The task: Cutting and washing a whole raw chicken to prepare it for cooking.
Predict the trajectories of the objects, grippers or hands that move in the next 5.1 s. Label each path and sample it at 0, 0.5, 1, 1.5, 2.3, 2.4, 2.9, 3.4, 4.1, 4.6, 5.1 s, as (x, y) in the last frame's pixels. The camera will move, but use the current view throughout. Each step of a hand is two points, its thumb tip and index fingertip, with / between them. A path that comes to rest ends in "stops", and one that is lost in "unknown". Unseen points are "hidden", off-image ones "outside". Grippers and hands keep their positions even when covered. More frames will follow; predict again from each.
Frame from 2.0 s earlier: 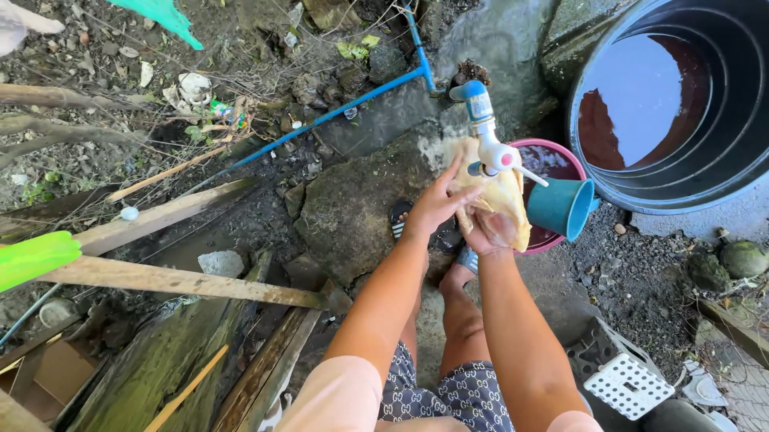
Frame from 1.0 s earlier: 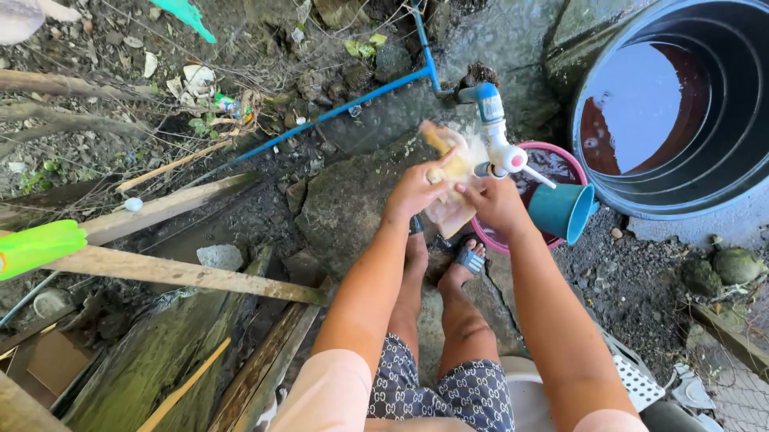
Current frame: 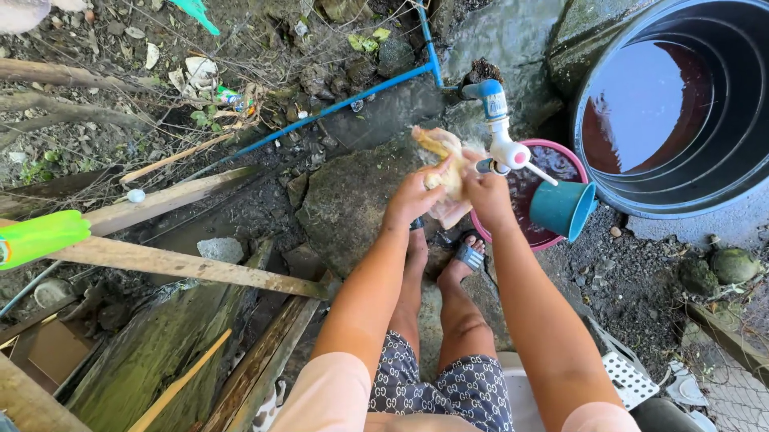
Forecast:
plucked raw chicken carcass: (449, 178) (451, 183) (457, 178) (465, 168) (463, 163) (465, 164) (423, 170) (410, 176) (417, 189) (396, 213) (332, 292)
white tap lever: (537, 170) (537, 170) (537, 170) (537, 170) (537, 170) (537, 170) (537, 170) (537, 170) (489, 143) (461, 134) (460, 190)
left hand: (441, 191)/(451, 155) (444, 196)/(456, 162) (447, 189)/(460, 156) (470, 167)/(470, 142) (465, 176)/(463, 142) (463, 178)/(462, 147) (420, 185)/(418, 151) (408, 193)/(406, 157) (410, 207)/(411, 171) (386, 240)/(379, 197) (330, 322)/(294, 281)
right hand: (466, 172)/(465, 170) (468, 166)/(470, 161) (478, 166)/(475, 159) (496, 155)/(491, 151) (531, 165)/(522, 152) (558, 156)/(548, 129) (499, 133)/(483, 123) (471, 122)/(466, 127) (494, 150)/(480, 127) (480, 148)/(458, 129) (335, 254)/(331, 243)

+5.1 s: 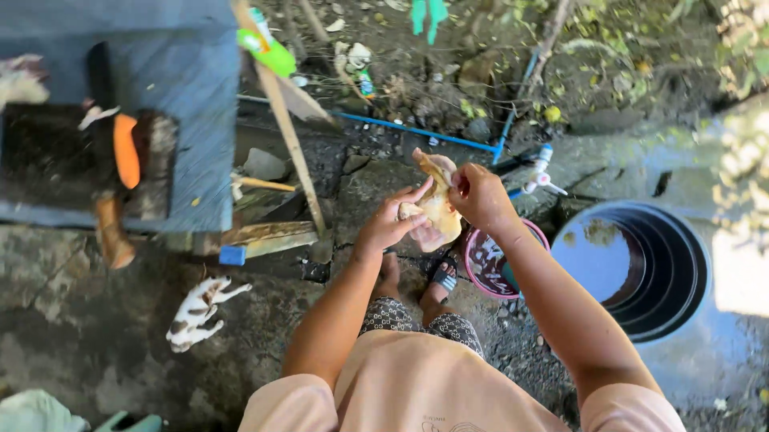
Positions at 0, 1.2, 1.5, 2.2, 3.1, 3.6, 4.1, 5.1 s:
plucked raw chicken carcass: (437, 204) (26, 243) outside (0, 170) (5, 171) (2, 174) (40, 163) (32, 168)
pinkish scrap of chicken tissue: (96, 115) (96, 115) (96, 115) (117, 84) (10, 42) outside stops
left hand: (426, 218)/(431, 180) (23, 219)/outside outside (5, 161)/outside (10, 157)/outside (4, 150)/outside (28, 142)/outside (44, 139)/(6, 92)
right hand: (452, 187)/(458, 178) (44, 211)/(24, 202) (7, 170)/outside (119, 85)/(110, 62) (4, 26)/(3, 24) (87, 86)/(83, 76) (77, 142)/(62, 133) (44, 135)/(35, 131)

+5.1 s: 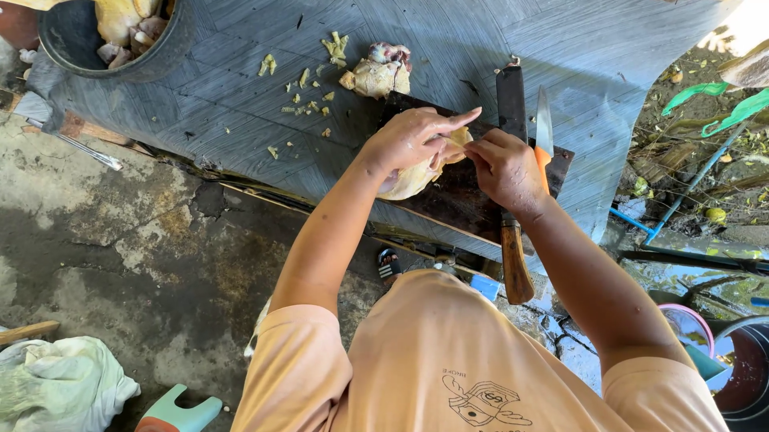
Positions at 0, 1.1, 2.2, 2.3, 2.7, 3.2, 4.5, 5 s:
plucked raw chicken carcass: (421, 163) (423, 162) (426, 163) (426, 164) (430, 160) (456, 141) (520, 152) (532, 166)
left hand: (441, 143)/(480, 110) (444, 129)/(482, 100) (449, 128)/(483, 108) (448, 128)/(480, 107) (448, 126)/(485, 103) (445, 172)/(478, 118) (537, 240)/(590, 226) (512, 162)/(558, 125)
right hand: (468, 153)/(467, 147) (457, 165)/(460, 162) (458, 179)/(450, 165) (459, 177)/(449, 163) (457, 181)/(445, 158) (446, 179)/(459, 167) (553, 165)/(520, 155) (549, 183)/(512, 171)

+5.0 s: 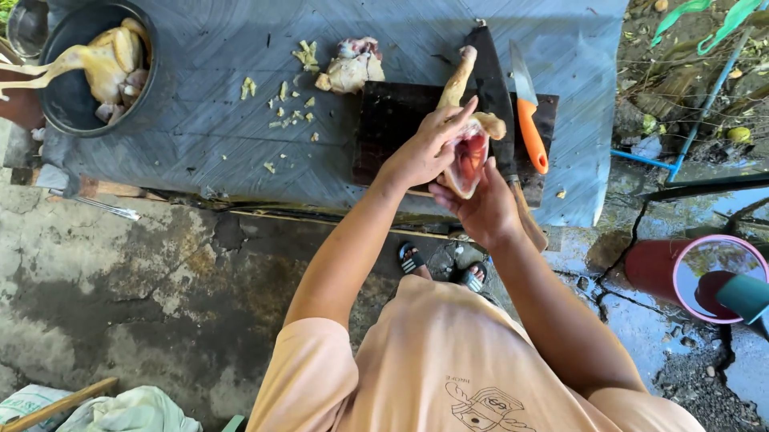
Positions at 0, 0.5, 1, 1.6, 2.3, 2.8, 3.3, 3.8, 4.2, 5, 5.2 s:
plucked raw chicken carcass: (469, 144) (464, 147) (450, 142) (411, 115) (405, 124) (405, 147) (408, 140) (402, 139) (413, 148) (429, 150) (392, 124)
left hand: (451, 145)/(473, 99) (442, 151)/(464, 101) (434, 145)/(445, 95) (374, 75)/(367, 23) (406, 94)/(399, 32) (405, 92)/(402, 34) (407, 87)/(415, 40) (415, 116)/(417, 58) (409, 113)/(429, 56) (390, 108)/(416, 68) (371, 88)/(390, 54)
right hand: (492, 157)/(455, 152) (462, 180)/(455, 162) (449, 180)/(449, 155) (440, 184)/(433, 136) (411, 179)/(400, 135) (409, 96)/(418, 91) (425, 89)/(422, 94) (437, 89)/(430, 98) (444, 87)/(437, 100) (459, 109)/(457, 119) (498, 92)/(490, 97)

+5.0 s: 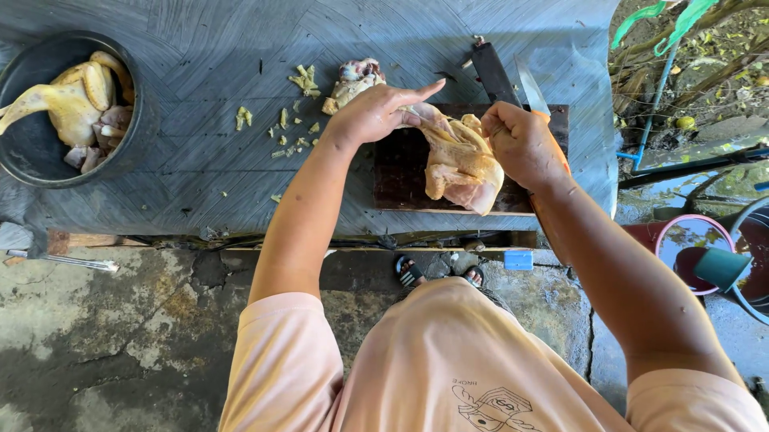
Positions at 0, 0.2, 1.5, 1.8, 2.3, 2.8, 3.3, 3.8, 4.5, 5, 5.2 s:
plucked raw chicken carcass: (461, 162) (416, 137) (396, 132) (380, 125) (387, 134) (412, 119) (433, 123) (435, 95) (454, 115) (431, 143) (438, 136)
orange-handled knife: (538, 108) (538, 108) (538, 108) (538, 108) (538, 108) (538, 108) (538, 108) (538, 108) (573, 99) (687, 155) (715, 205)
left hand: (416, 121)/(445, 81) (393, 102)/(411, 67) (384, 97)/(403, 36) (344, 89)/(349, 26) (340, 102)/(335, 42) (387, 101)/(352, 46) (419, 142)/(397, 80) (439, 171)/(440, 112) (484, 141)/(525, 152) (447, 147)/(495, 133) (455, 120)/(498, 84)
right hand: (492, 120)/(489, 130) (530, 101)/(521, 106) (434, 122)/(425, 90) (424, 112)/(412, 97) (436, 94)/(432, 98) (461, 71)/(452, 75) (481, 61)/(475, 59) (487, 74)/(483, 67) (547, 148)/(551, 113) (549, 172)/(551, 140) (535, 180)/(540, 143)

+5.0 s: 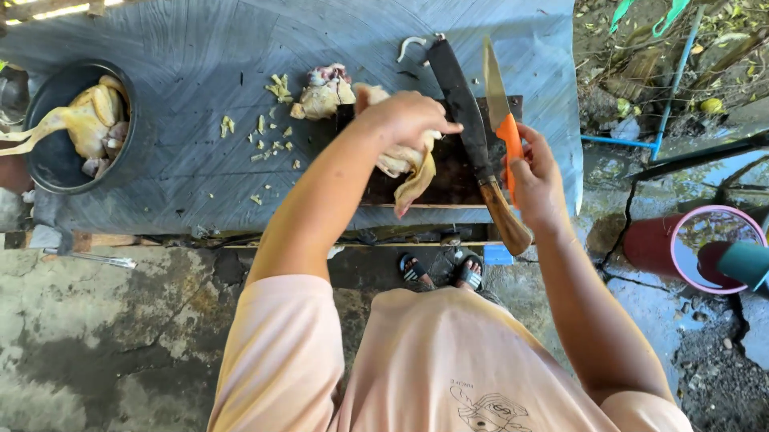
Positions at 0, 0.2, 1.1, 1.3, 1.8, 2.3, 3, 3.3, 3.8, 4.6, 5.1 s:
plucked raw chicken carcass: (402, 146) (405, 139) (404, 151) (404, 153) (403, 151) (413, 158) (406, 164) (388, 159) (387, 153) (384, 151) (377, 156)
orange-handled knife: (505, 120) (495, 145) (424, 147) (424, 147) (423, 154) (438, 155) (463, 192) (451, 175) (441, 209) (453, 212) (439, 200)
left hand: (418, 148)/(461, 130) (419, 122)/(453, 83) (405, 135)/(404, 84) (406, 130)/(398, 79) (405, 126)/(391, 76) (419, 131)/(411, 81) (385, 138)/(431, 116) (368, 141)/(402, 99) (391, 143)/(411, 110) (409, 156)/(453, 131) (407, 120)/(443, 76)
right hand: (512, 159)/(511, 129) (495, 169)/(498, 132) (437, 175)/(433, 146) (438, 179)/(434, 150) (434, 186)/(436, 156) (450, 181)/(450, 151) (473, 229)/(474, 192) (460, 211)/(466, 173) (456, 238)/(456, 207) (457, 247)/(454, 215) (445, 233)/(441, 200)

